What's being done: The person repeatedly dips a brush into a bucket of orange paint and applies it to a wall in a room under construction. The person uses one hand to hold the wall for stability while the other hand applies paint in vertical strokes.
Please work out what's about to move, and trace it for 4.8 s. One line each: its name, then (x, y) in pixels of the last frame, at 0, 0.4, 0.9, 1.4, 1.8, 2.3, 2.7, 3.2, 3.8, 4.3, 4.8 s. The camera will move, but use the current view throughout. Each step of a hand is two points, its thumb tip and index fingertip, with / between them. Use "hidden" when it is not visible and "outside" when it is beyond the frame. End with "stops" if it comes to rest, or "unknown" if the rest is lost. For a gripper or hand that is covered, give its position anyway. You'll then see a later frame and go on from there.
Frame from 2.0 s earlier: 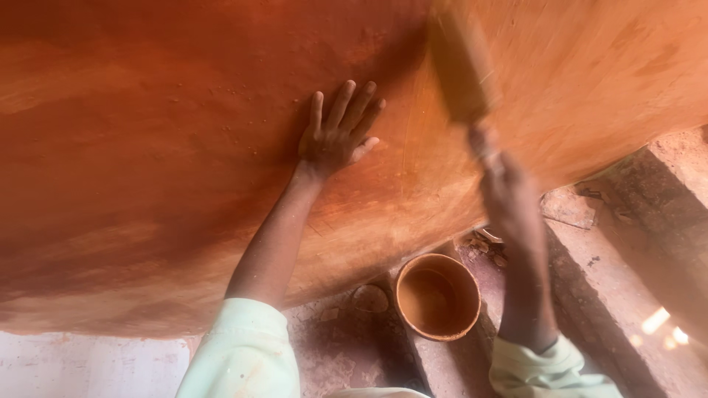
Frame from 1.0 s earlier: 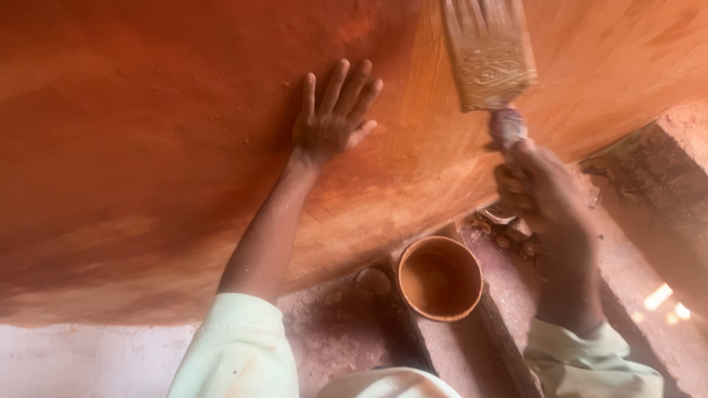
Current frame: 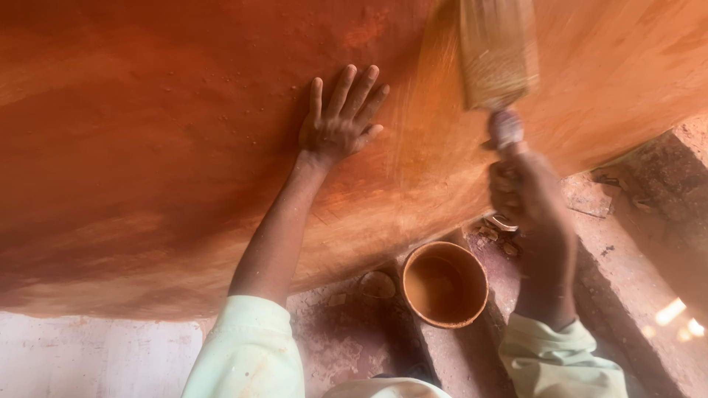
wide paint brush: (500, 86) (427, 222) (485, 74) (425, 173) (426, 198) (542, 32) (420, 225) (506, 80) (418, 236) (507, 79) (426, 215)
left hand: (383, 131)/(383, 91) (380, 132)/(384, 90) (381, 133)/(381, 89) (384, 136)/(381, 91) (382, 129)/(385, 83) (382, 129)/(387, 84) (383, 130)/(390, 85) (385, 132)/(391, 87) (384, 126)/(392, 81) stops
right hand: (506, 149)/(482, 156) (436, 243)/(427, 254) (502, 133)/(483, 144) (445, 205)/(438, 200) (450, 232)/(449, 232) (529, 120)/(518, 135) (435, 250)/(437, 252) (514, 153)/(501, 162) (434, 256)/(437, 258) (524, 149)/(522, 151) (439, 238)/(443, 243)

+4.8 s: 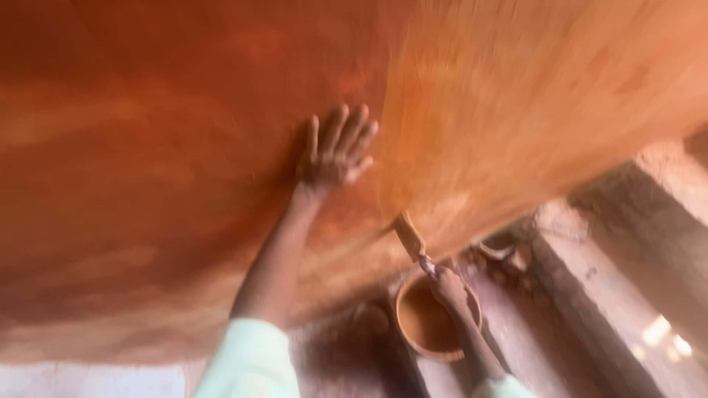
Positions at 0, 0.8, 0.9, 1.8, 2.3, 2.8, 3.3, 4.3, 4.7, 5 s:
wide paint brush: (415, 245) (427, 191) (414, 237) (402, 200) (415, 201) (421, 193) (412, 237) (424, 229) (483, 137) (422, 241)
right hand: (430, 266)/(433, 272) (452, 221)/(447, 220) (435, 256)/(434, 260) (418, 229)/(416, 231) (440, 229)/(444, 250) (443, 225)/(437, 238) (434, 253)/(427, 268) (439, 245)/(435, 253) (490, 198)/(475, 201) (431, 267)/(422, 276)

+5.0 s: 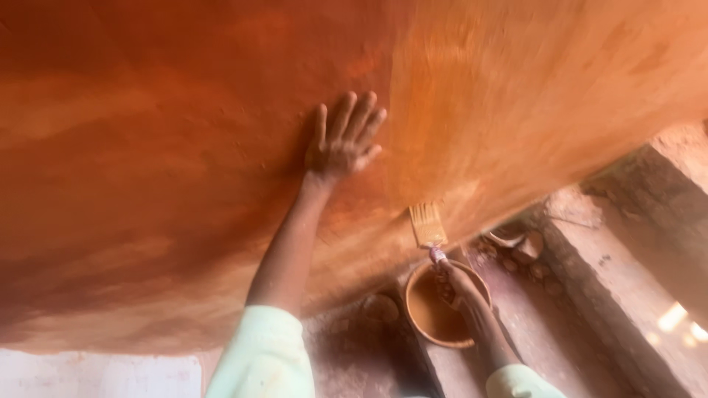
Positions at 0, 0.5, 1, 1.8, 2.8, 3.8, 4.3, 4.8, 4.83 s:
wide paint brush: (430, 234) (501, 127) (422, 243) (458, 134) (422, 166) (416, 197) (462, 286) (501, 336) (503, 337)
left hand: (382, 154)/(384, 116) (381, 155)/(383, 118) (379, 156)/(381, 120) (376, 157)/(377, 117) (378, 159)/(378, 116) (374, 158)/(374, 116) (382, 154)/(375, 115) (380, 183)/(374, 151) (386, 193)/(380, 164)
right hand: (440, 260)/(431, 269) (514, 177)/(499, 191) (431, 259)/(424, 278) (474, 173)/(463, 191) (452, 211)/(448, 203) (432, 228)/(436, 231) (464, 311)/(470, 321) (500, 362)/(504, 369) (503, 361)/(507, 368)

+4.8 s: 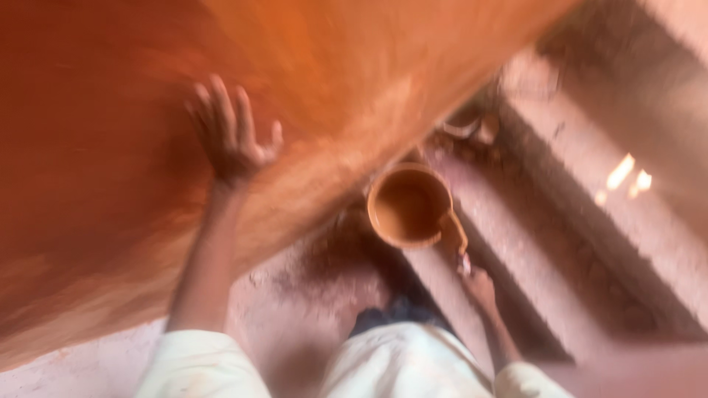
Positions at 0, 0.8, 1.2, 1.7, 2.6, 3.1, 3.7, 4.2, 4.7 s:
wide paint brush: (457, 243) (418, 216) (400, 237) (450, 202) (465, 224) (481, 179) (399, 155) (519, 83) (394, 169)
left hand: (277, 126)/(243, 93) (408, 291)/(396, 269) (404, 283)/(388, 259) (400, 280)/(387, 253) (369, 281)/(362, 251) (347, 230)/(324, 199) (323, 162)/(298, 108) (319, 157)/(306, 124) (317, 153)/(303, 118)
right hand: (457, 266)/(463, 271) (424, 226)/(429, 227) (405, 232)/(414, 242) (462, 221)/(464, 221) (465, 246)/(462, 253) (478, 219)/(477, 217) (437, 174)/(427, 163) (515, 123)/(514, 117) (431, 179)/(424, 175)

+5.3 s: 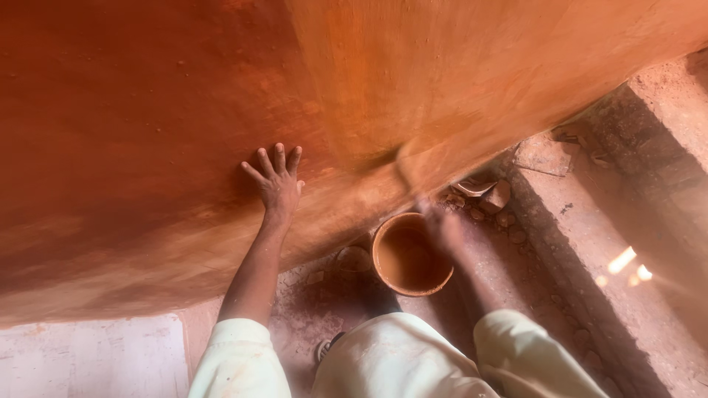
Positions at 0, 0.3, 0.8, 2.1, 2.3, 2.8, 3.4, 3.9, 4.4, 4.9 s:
wide paint brush: (412, 186) (401, 187) (457, 140) (451, 162) (513, 145) (380, 205) (359, 218) (478, 170) (371, 210) (474, 192)
right hand: (427, 210)/(428, 206) (417, 205)/(417, 217) (471, 177)/(466, 177) (455, 198)/(456, 192) (495, 177)/(492, 178) (421, 217)/(421, 206) (383, 236)/(378, 233) (465, 194)/(458, 196) (397, 234)/(391, 241) (472, 220)/(465, 222)

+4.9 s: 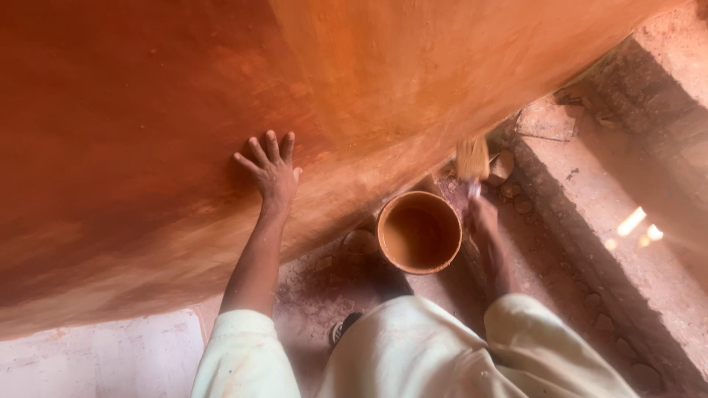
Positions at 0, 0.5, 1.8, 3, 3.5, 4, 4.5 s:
wide paint brush: (472, 170) (448, 229) (428, 248) (362, 58) (372, 224) (376, 44) (361, 169)
left hand: (300, 169)/(286, 135) (337, 209)/(326, 178) (369, 282)/(363, 263) (267, 95)/(228, 48) (261, 102)/(223, 58) (272, 95)/(236, 51) (273, 96)/(239, 51)
right hand: (472, 198)/(465, 201) (453, 245)/(453, 249) (434, 269)/(440, 263) (381, 140)/(382, 106) (380, 226)/(378, 218) (407, 135)/(400, 102) (378, 198)/(379, 189)

